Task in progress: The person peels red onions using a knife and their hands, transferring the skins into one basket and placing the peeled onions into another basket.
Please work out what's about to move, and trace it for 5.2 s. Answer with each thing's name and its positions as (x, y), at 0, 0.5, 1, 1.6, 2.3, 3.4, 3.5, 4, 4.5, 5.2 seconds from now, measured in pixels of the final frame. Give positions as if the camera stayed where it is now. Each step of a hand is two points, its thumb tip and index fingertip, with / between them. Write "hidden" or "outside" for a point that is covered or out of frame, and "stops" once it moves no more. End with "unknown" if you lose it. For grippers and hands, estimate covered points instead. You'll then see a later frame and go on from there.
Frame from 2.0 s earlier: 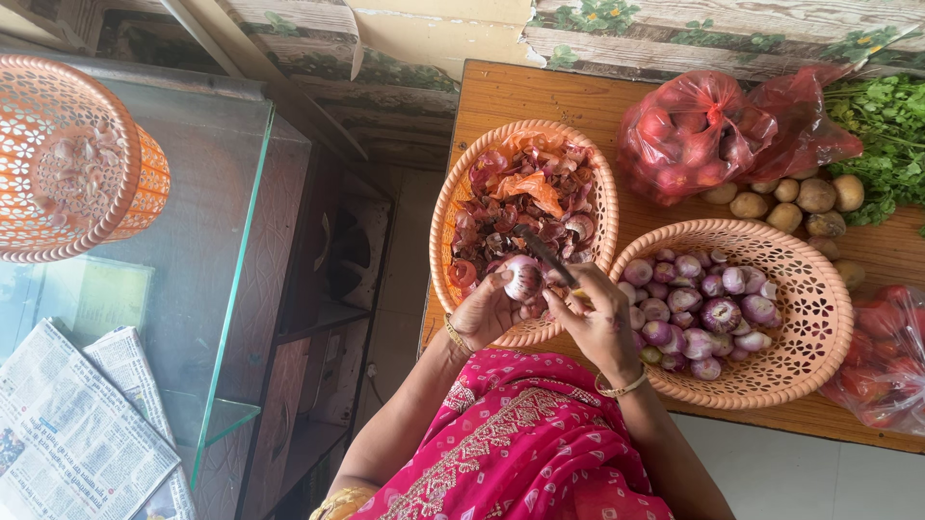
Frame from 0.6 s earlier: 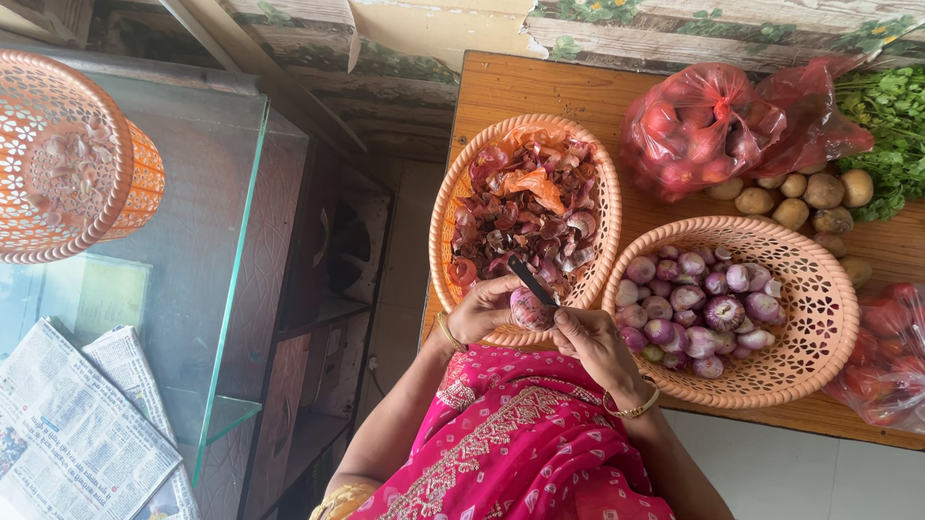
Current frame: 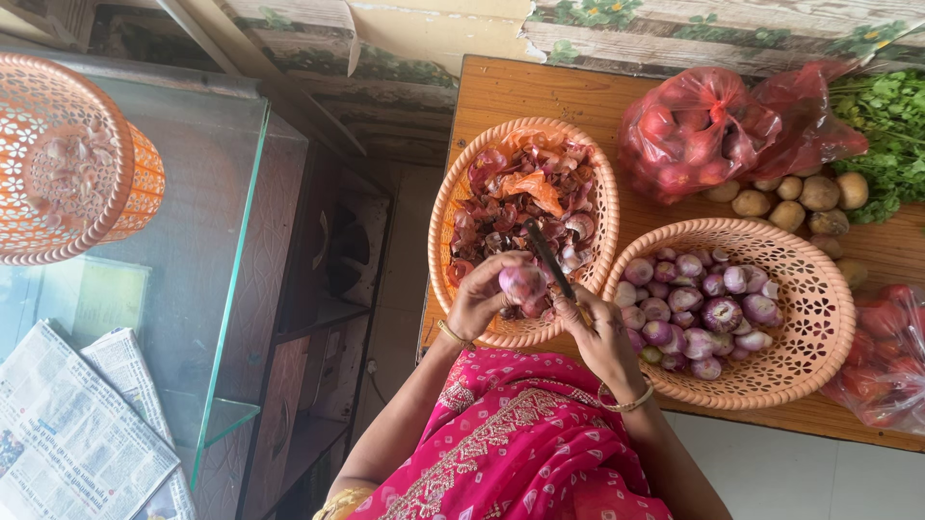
black-bladed knife: (555, 270) (535, 286) (556, 268) (536, 284) (669, 260) (541, 263) (541, 267) (535, 279) (538, 262) (553, 272)
round purple onion: (522, 282) (531, 303) (519, 273) (527, 290) (617, 295) (667, 293) stops
small red-purple onion: (535, 306) (535, 306) (535, 306) hidden hidden (524, 281) (524, 284) (531, 294) (535, 291) (513, 258)
left hand: (521, 298)/(523, 262) (524, 313)/(539, 284) (517, 290)/(516, 250) (527, 303)/(532, 268) (582, 315)/(587, 277) (518, 300)/(526, 257) (518, 305)/(526, 260) (530, 316)/(536, 271) (523, 276)/(548, 260) (494, 254)/(510, 245)
right hand: (561, 302)/(557, 305) (560, 309)/(565, 336) (556, 302)/(568, 298) (551, 302)/(559, 317) (639, 302)/(674, 272) (542, 294)/(546, 280) (541, 298)/(544, 277) (547, 299)/(538, 287) (562, 283)/(554, 316) (563, 285)/(577, 294)

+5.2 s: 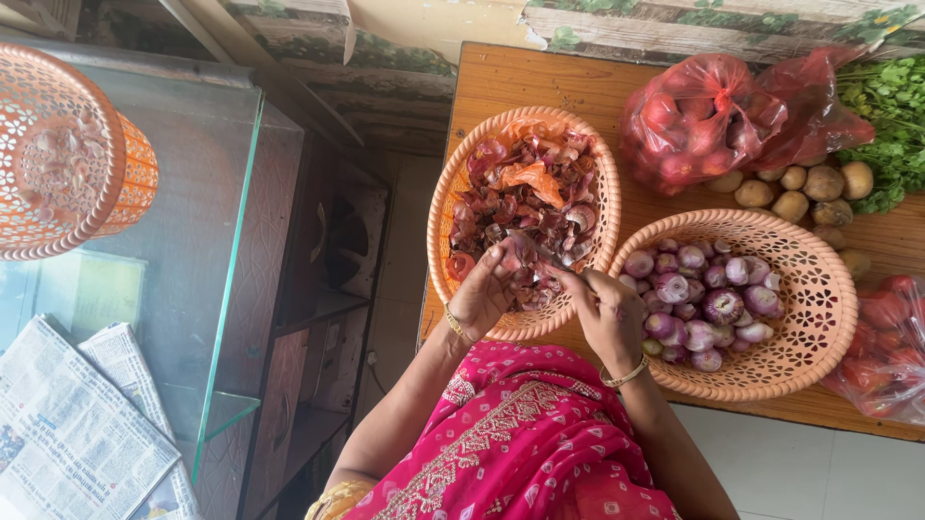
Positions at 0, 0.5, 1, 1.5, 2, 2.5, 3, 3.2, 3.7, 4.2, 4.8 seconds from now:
black-bladed knife: (556, 267) (562, 275) (541, 281) (550, 270) (558, 269) (568, 267) (547, 281) (544, 290) (532, 341) (544, 274) (520, 340)
small red-purple onion: (516, 253) (546, 295) (544, 298) (554, 292) (525, 267) (535, 282) (534, 294) (532, 303) (524, 269) (532, 296) (529, 271)
left hand: (496, 249)/(513, 240) (525, 311)/(550, 272) (538, 321)/(544, 277) (543, 309)/(545, 246) (524, 282)/(527, 254) (533, 294)/(542, 264) (534, 296)/(548, 279) (530, 303)/(547, 286) (511, 269)/(524, 252) (524, 290)/(546, 275) (518, 265)/(529, 253)
right hand: (566, 280)/(580, 289) (551, 313)/(558, 277) (562, 307)/(548, 298) (579, 293)/(570, 322) (601, 268)/(597, 261) (564, 297)/(564, 283) (557, 304)/(555, 289) (555, 313)/(550, 302) (531, 342)/(550, 345) (554, 309)/(546, 294) (541, 343)/(559, 349)

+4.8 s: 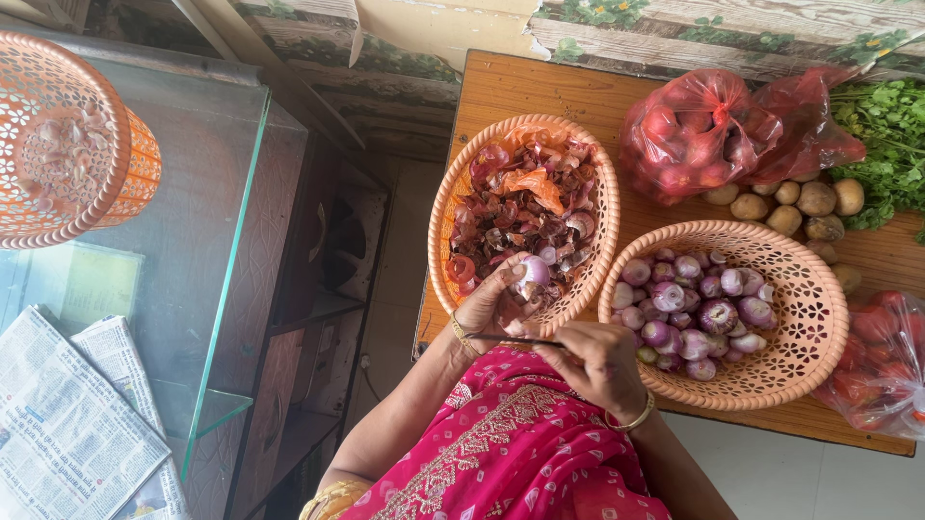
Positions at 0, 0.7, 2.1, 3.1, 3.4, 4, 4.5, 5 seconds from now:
black-bladed knife: (520, 341) (563, 282) (604, 264) (538, 277) (539, 280) (561, 264) (546, 269) (686, 225)
small red-purple onion: (530, 273) (536, 284) (522, 273) (534, 289) (537, 287) (540, 286) (533, 277) (593, 283)
left hand: (520, 267)/(530, 255) (521, 281)/(535, 262) (500, 266)/(519, 268) (524, 285)/(524, 273) (521, 284)/(526, 274) (526, 279)/(546, 270) (524, 285)/(527, 258) (569, 309)/(583, 282)
right hand: (541, 345)/(559, 351) (564, 302)/(567, 290) (580, 296)/(576, 291) (551, 297)/(559, 304) (553, 297)/(567, 307) (561, 295)/(557, 291) (567, 300)/(564, 316) (644, 268)/(652, 254)

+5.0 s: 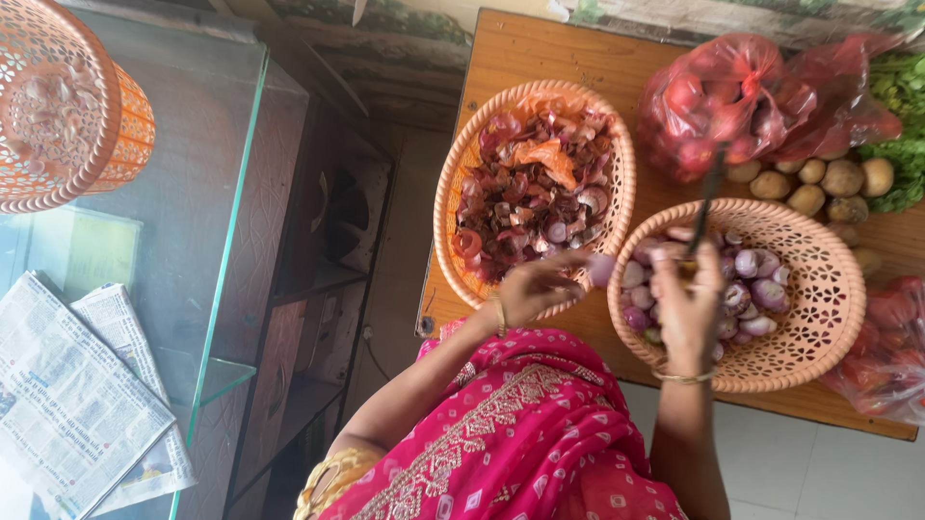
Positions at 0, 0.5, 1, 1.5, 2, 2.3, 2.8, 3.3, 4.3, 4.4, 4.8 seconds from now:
black-bladed knife: (704, 211) (703, 237) (645, 241) (610, 219) (612, 231) (574, 242) (577, 259) (567, 277) (585, 244) (586, 249) (580, 274)
small red-purple onion: (603, 269) (625, 272) (649, 275) (674, 278) stops
pale onion with copper skin: hidden hidden hidden (538, 280) (537, 276) (543, 265) (564, 277) (570, 276) (562, 262) (568, 275) (572, 293)
left hand: (578, 295)/(593, 268) (487, 270)/(483, 262) (520, 283)/(518, 243) (495, 243)/(486, 219) (542, 289)/(528, 256) (529, 270)/(533, 236) (549, 293)/(570, 257) (564, 300)/(574, 253) (542, 267)/(549, 236) (552, 288)/(566, 244) (555, 316)/(573, 270)
right hand: (658, 255)/(666, 240) (675, 277)/(679, 275) (626, 279)/(627, 271) (594, 259)/(597, 252) (597, 273)/(602, 262) (565, 282)/(573, 274) (566, 297)/(579, 279) (586, 290)/(579, 298) (570, 286)/(585, 270) (575, 289)/(583, 268) (581, 307)/(578, 286)

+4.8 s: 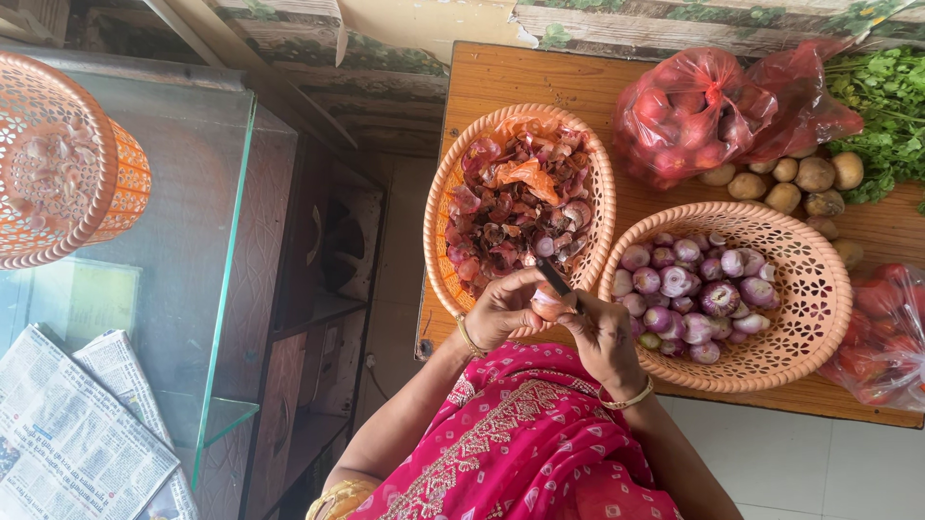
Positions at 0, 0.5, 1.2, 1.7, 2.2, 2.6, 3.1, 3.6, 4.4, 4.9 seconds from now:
black-bladed knife: (558, 282) (570, 279) (588, 258) (558, 295) (605, 301) (583, 297) (590, 302) (603, 286) (565, 338) (572, 252)
pale onion with copper skin: (551, 300) (554, 290) (540, 284) (558, 311) (553, 304) (552, 303) (555, 305) (556, 300) (540, 291) (529, 281)
left hand: (537, 324)/(552, 278) (546, 312)/(545, 246) (526, 289)/(541, 260) (540, 304)/(563, 292) (555, 325)/(568, 282) (549, 313)/(563, 279) (560, 321)/(568, 283) (549, 318)/(560, 272) (543, 306)/(537, 269) (532, 302)/(525, 263)
right hand: (559, 314)/(557, 293) (587, 290)/(572, 322) (577, 288)/(589, 285) (548, 336)/(569, 307) (551, 330)/(573, 298) (554, 325)/(569, 306) (547, 329)/(573, 295) (562, 326)/(581, 299) (551, 337)/(574, 342) (575, 277)/(589, 280)

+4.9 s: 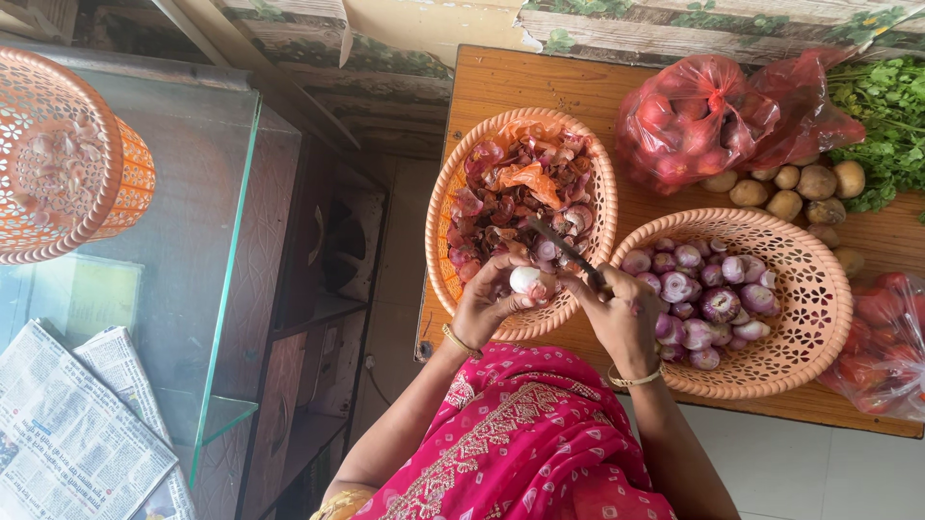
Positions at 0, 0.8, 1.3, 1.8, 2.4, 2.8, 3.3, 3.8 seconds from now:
black-bladed knife: (572, 254) (540, 280) (533, 324) (544, 284) (544, 263) (539, 268) (535, 304) (540, 262)
pale onion with copper skin: (530, 283) (533, 306) (527, 279) (537, 307) (529, 291) (528, 284) (515, 263) (531, 288)
left hand: (533, 304)/(526, 265) (523, 320)/(533, 290) (526, 296)/(522, 251) (535, 327)/(548, 295) (527, 309)/(531, 272) (533, 297)/(527, 264) (513, 278)/(506, 237) (528, 302)/(533, 272)
right hand: (576, 279)/(590, 283) (556, 312)/(542, 303) (554, 323)/(567, 335) (561, 314)/(538, 315) (560, 301)/(541, 296) (556, 297)/(564, 314) (539, 319)/(541, 316) (556, 296)/(540, 315)

